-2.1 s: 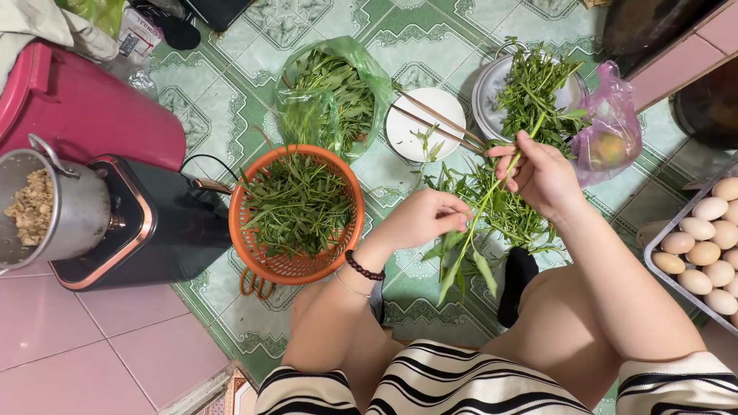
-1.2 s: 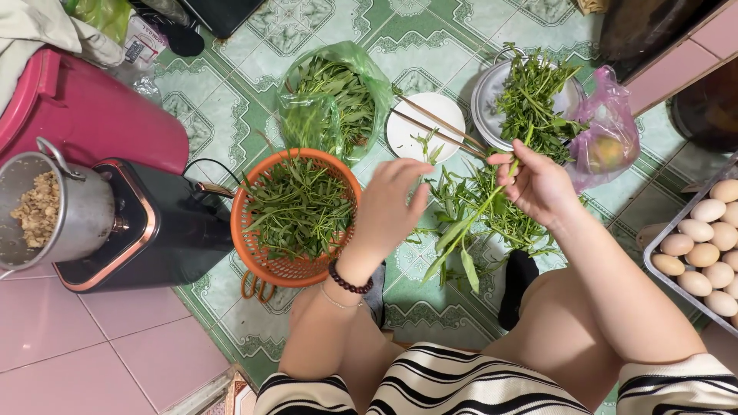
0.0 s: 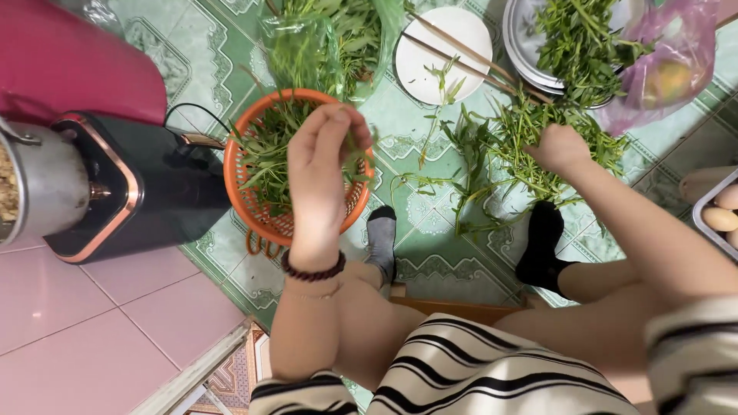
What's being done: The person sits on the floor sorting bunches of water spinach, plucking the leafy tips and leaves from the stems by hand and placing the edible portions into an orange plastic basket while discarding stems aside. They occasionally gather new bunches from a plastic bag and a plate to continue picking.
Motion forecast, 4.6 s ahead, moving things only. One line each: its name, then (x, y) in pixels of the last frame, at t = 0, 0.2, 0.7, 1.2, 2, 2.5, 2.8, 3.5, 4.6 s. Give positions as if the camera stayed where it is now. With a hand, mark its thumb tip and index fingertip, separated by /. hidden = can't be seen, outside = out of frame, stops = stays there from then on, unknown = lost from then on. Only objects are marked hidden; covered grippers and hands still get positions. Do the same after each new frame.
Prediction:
leafy water spinach stalk: (470, 171) (470, 171) (447, 150) (516, 159) hidden hidden hidden (506, 167) hidden
left hand: (339, 118)/(358, 123) (314, 125)/(332, 129) (326, 126)/(338, 127) (445, 142)/(448, 144) (451, 155)/(458, 145) (494, 190)/(491, 187) (435, 155)/(442, 133) (375, 84)/(393, 94) (312, 120)/(327, 125)
right hand: (523, 150)/(548, 153) (520, 151)/(528, 150) (456, 188)/(463, 187) (509, 179)/(504, 182) (543, 197)/(539, 191) (540, 196)/(528, 218) (546, 190)/(536, 216) (530, 141)/(526, 153) (457, 197)/(458, 186)

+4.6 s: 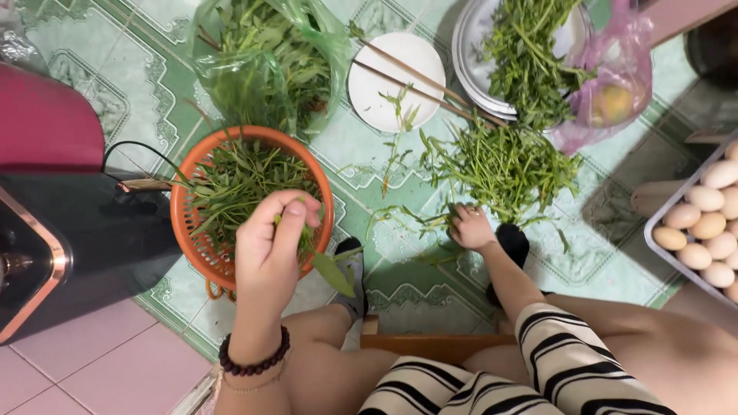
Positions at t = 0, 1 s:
thin water spinach sprig: (421, 219) (439, 157)
left hand: (297, 205)/(314, 205) (419, 189)/(416, 181)
right hand: (454, 226)/(455, 214) (454, 170)/(452, 167)

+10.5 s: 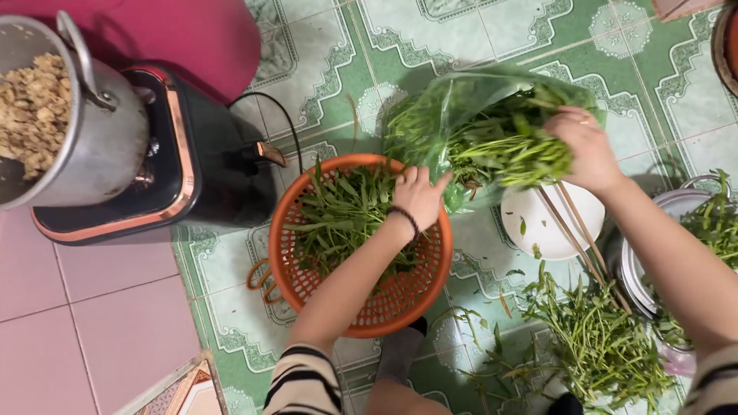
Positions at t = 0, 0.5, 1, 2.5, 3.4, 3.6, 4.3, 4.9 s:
green plastic bag: (490, 133) (472, 127) (472, 127) (481, 120) (469, 111) stops
orange plastic basket: (360, 246) (360, 246) (355, 236) (337, 229) stops
bunch of water spinach: (513, 148) (554, 316) (463, 313) (472, 294) stops
bunch of water spinach: hidden hidden hidden (463, 141) (456, 145) (458, 143) (446, 147) (440, 141)
left hand: (438, 199)/(449, 173) (387, 277)/(384, 265) (384, 194)/(369, 174) (404, 186)/(388, 182) (397, 193)/(385, 195) (396, 191)/(384, 195) (396, 188)/(385, 194) (399, 184)/(403, 170)
right hand: (529, 165)/(538, 138) (580, 281)/(574, 263) (453, 287)/(486, 263) (437, 164)/(424, 150) (429, 148)/(416, 134) (437, 145)/(428, 137) (463, 159)/(443, 136) (462, 157)/(441, 134)

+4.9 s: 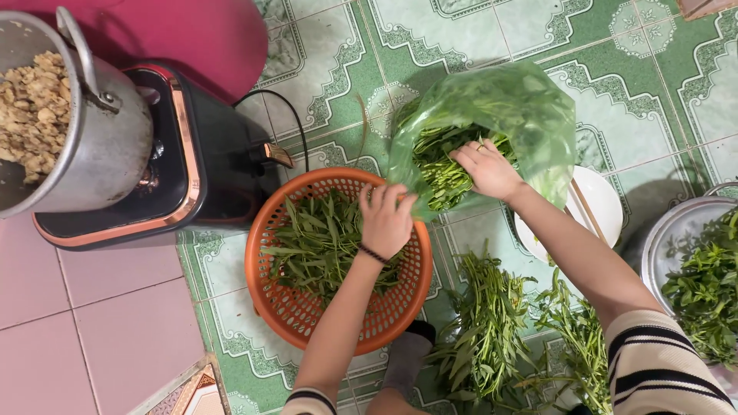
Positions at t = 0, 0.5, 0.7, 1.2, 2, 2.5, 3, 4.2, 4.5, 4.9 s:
green plastic bag: (482, 138) (482, 137) (479, 139) (483, 147) (486, 155) (513, 140) (463, 138) (384, 111) stops
bunch of water spinach: (452, 164) (463, 166) (461, 162) (547, 175) (452, 317) (460, 311) stops
left hand: (407, 212)/(412, 197) (441, 176)/(438, 169) (408, 177)/(405, 155) (431, 211)/(436, 185) (392, 217)/(395, 201) (533, 187)/(572, 146) (405, 174)/(441, 165) (466, 275)/(447, 271) (467, 277)/(447, 272) (503, 352)/(474, 333)
right hand: (475, 180)/(453, 156) (484, 186)/(460, 157) (485, 165)/(495, 141) (570, 194)/(612, 166) (447, 290)/(487, 271) (439, 316)/(487, 291) (439, 319)/(483, 292) (462, 340)/(503, 331) (481, 349)/(526, 335) (558, 354)/(561, 320)

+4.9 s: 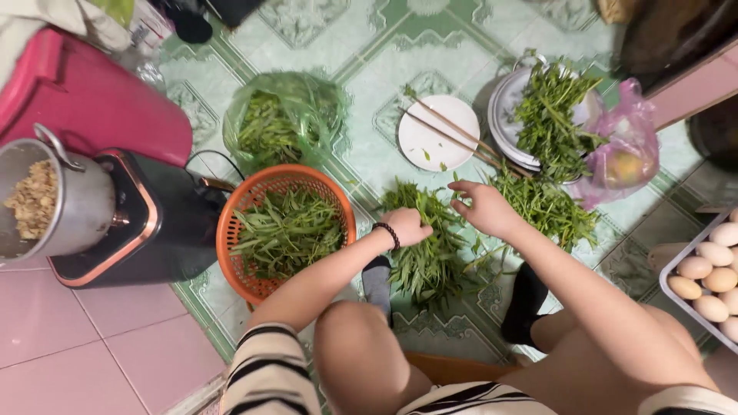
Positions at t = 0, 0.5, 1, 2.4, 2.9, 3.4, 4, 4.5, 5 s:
water spinach stalk: (417, 225) (414, 192) (428, 182) (477, 194) (486, 211) (469, 178) (485, 201) (498, 231) (482, 217)
left hand: (430, 230)/(412, 232) (421, 190)/(417, 210) (422, 179)/(429, 179) (449, 196)/(456, 195) (461, 210)/(459, 210) (446, 188)/(446, 191) (464, 205)/(465, 214) (440, 178)/(450, 150) (479, 219)/(479, 211)
right hand: (453, 205)/(450, 187) (453, 164)/(435, 167) (530, 156)/(521, 145) (504, 196)/(501, 186) (515, 228)/(513, 219) (535, 221)/(537, 210) (517, 192)/(518, 190) (549, 179)/(544, 194) (533, 173)/(535, 201)

